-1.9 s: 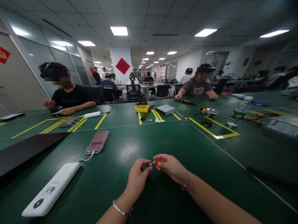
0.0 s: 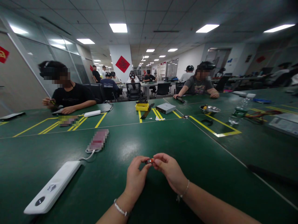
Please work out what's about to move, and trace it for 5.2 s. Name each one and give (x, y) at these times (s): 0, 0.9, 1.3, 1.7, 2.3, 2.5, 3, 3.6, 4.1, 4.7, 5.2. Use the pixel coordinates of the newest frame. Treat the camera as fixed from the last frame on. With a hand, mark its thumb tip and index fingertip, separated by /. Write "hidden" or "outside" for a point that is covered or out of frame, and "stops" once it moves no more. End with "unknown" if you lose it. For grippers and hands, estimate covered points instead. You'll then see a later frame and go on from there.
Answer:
small orange plastic cap: (153, 161) (165, 149) (181, 148) (196, 147) (216, 145) (216, 145) (216, 145) (216, 145) (216, 145) (191, 149) (165, 153)
small black and silver component: (149, 161) (164, 150) (181, 149) (197, 148) (219, 146) (219, 146) hidden hidden hidden (148, 160) (148, 158)
left hand: (149, 164)/(150, 162) (147, 162)/(143, 150) (145, 163)/(143, 154) (145, 163)/(144, 154) (148, 168)/(148, 155) (148, 168)/(147, 155) (149, 170)/(148, 158) (149, 169)/(150, 158) (152, 168)/(153, 165) (148, 164)/(150, 162) (148, 161)/(150, 163)
right hand: (154, 161)/(154, 158) (166, 146)/(164, 147) (213, 142)/(214, 143) (213, 142)/(217, 142) (151, 171)/(145, 160) (178, 146)/(175, 140) (214, 145)/(211, 143) (208, 141)/(207, 140) (151, 165)/(150, 167) (213, 146)/(209, 146) (163, 150)/(163, 152)

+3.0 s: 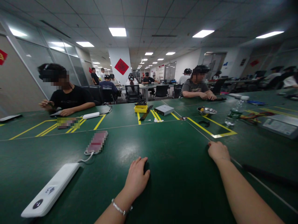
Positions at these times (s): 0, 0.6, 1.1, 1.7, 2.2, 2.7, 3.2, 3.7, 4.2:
small orange plastic cap: (211, 146) (211, 146) (211, 146) (187, 149) (162, 153) (153, 159) (151, 159) stops
left hand: (147, 171)/(147, 159) (148, 171)/(148, 159) (151, 170)/(151, 167) (147, 165)/(148, 164) (146, 162)/(148, 164) (148, 167)/(148, 164) (147, 165)/(148, 163) (148, 165)/(148, 166) (148, 166)/(148, 166)
right hand: (211, 146)/(208, 144) (205, 142)/(204, 141) (149, 166)/(149, 168) (210, 147)/(206, 147) (161, 151)/(161, 153) (154, 164)/(154, 159) (156, 155)/(155, 156) (152, 157)/(148, 159) (152, 157)/(147, 159)

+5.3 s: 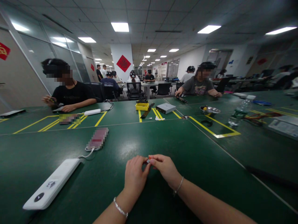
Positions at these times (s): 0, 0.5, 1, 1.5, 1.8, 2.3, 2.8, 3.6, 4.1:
small orange plastic cap: (149, 159) (172, 154) (191, 149) (208, 146) (208, 146) (208, 146) (208, 146) hidden hidden
small black and silver component: (148, 161) (209, 144) (210, 145) (210, 145) (198, 147) (180, 150) (162, 152) (147, 157) (146, 157)
left hand: (149, 164)/(149, 162) (146, 165)/(144, 157) (146, 166)/(146, 158) (148, 169)/(149, 158) (149, 169)/(149, 158) (149, 170)/(150, 160) (151, 164)/(152, 158) (146, 159)/(146, 156) (147, 159)/(147, 157)
right hand: (150, 159)/(148, 157) (210, 142)/(208, 142) (197, 138)/(196, 133) (157, 164)/(152, 152) (203, 145)/(198, 137) (206, 142)/(204, 142) (164, 154)/(162, 153) (207, 147)/(205, 148) (162, 158)/(160, 155)

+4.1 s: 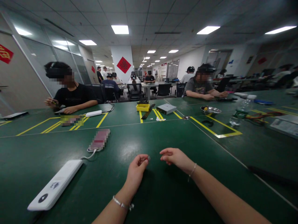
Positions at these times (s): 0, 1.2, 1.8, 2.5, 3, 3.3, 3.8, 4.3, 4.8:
small orange plastic cap: hidden (153, 158) (150, 160) (196, 140) (213, 146) stops
small black and silver component: (148, 158) (150, 162) (147, 161) (178, 154) (201, 149) (214, 146) (214, 146) hidden hidden
left hand: (149, 160)/(148, 157) (150, 164)/(150, 163) (148, 163)/(148, 162) (147, 164)/(146, 156) (146, 165)/(148, 159) (149, 166)/(150, 158) (151, 172)/(154, 160) stops
right hand: (163, 158)/(161, 155) (154, 159)/(154, 157) (152, 163)/(149, 159) (197, 140)/(195, 139) (215, 143)/(213, 143) (186, 142)/(183, 138) (175, 150)/(173, 146) unknown

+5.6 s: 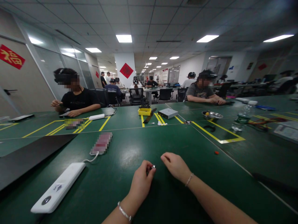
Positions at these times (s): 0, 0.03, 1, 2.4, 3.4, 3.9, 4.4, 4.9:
small orange plastic cap: (217, 152) (217, 152) (167, 155) (157, 165) (175, 147) (195, 149) (216, 151) (216, 151)
small black and silver component: (153, 167) (153, 166) (151, 164) (154, 165) (174, 148) (217, 151) (218, 152) hidden
left hand: (153, 169)/(153, 169) (153, 168)/(152, 168) (151, 165)/(150, 165) (153, 168)/(154, 165) (153, 171)/(150, 160) (153, 171)/(153, 168) (153, 174)/(152, 162) (154, 176)/(154, 164)
right hand: (164, 156)/(163, 159) (169, 154)/(168, 154) (168, 156)/(167, 153) (157, 161)/(154, 161) (176, 148)/(175, 146) (220, 150)/(218, 150) (164, 162)/(160, 154) (205, 144)/(213, 142)

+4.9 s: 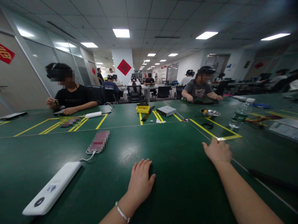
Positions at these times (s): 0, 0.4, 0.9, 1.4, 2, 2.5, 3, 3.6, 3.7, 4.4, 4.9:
small orange plastic cap: (214, 148) (214, 148) (214, 148) (214, 148) (190, 151) (165, 154) (159, 156) (155, 160) (154, 160) (150, 162) (150, 164)
left hand: (151, 174)/(152, 162) (151, 175)/(152, 162) (152, 173)/(152, 162) (152, 167)/(153, 166) (150, 165)/(153, 175) (154, 168)/(155, 173) (153, 167)/(153, 178) (152, 167)/(154, 171) (152, 168)/(155, 169) (149, 167)/(150, 170) (148, 167)/(148, 171)
right hand: (203, 142)/(210, 139) (213, 146)/(212, 146) (187, 145)/(186, 144) (168, 151)/(167, 149) (206, 149)/(201, 147) (166, 153)/(165, 153) (160, 156)/(159, 158) (157, 162)/(156, 158) (155, 163)/(155, 160) (153, 163)/(149, 161) (151, 167)/(148, 163)

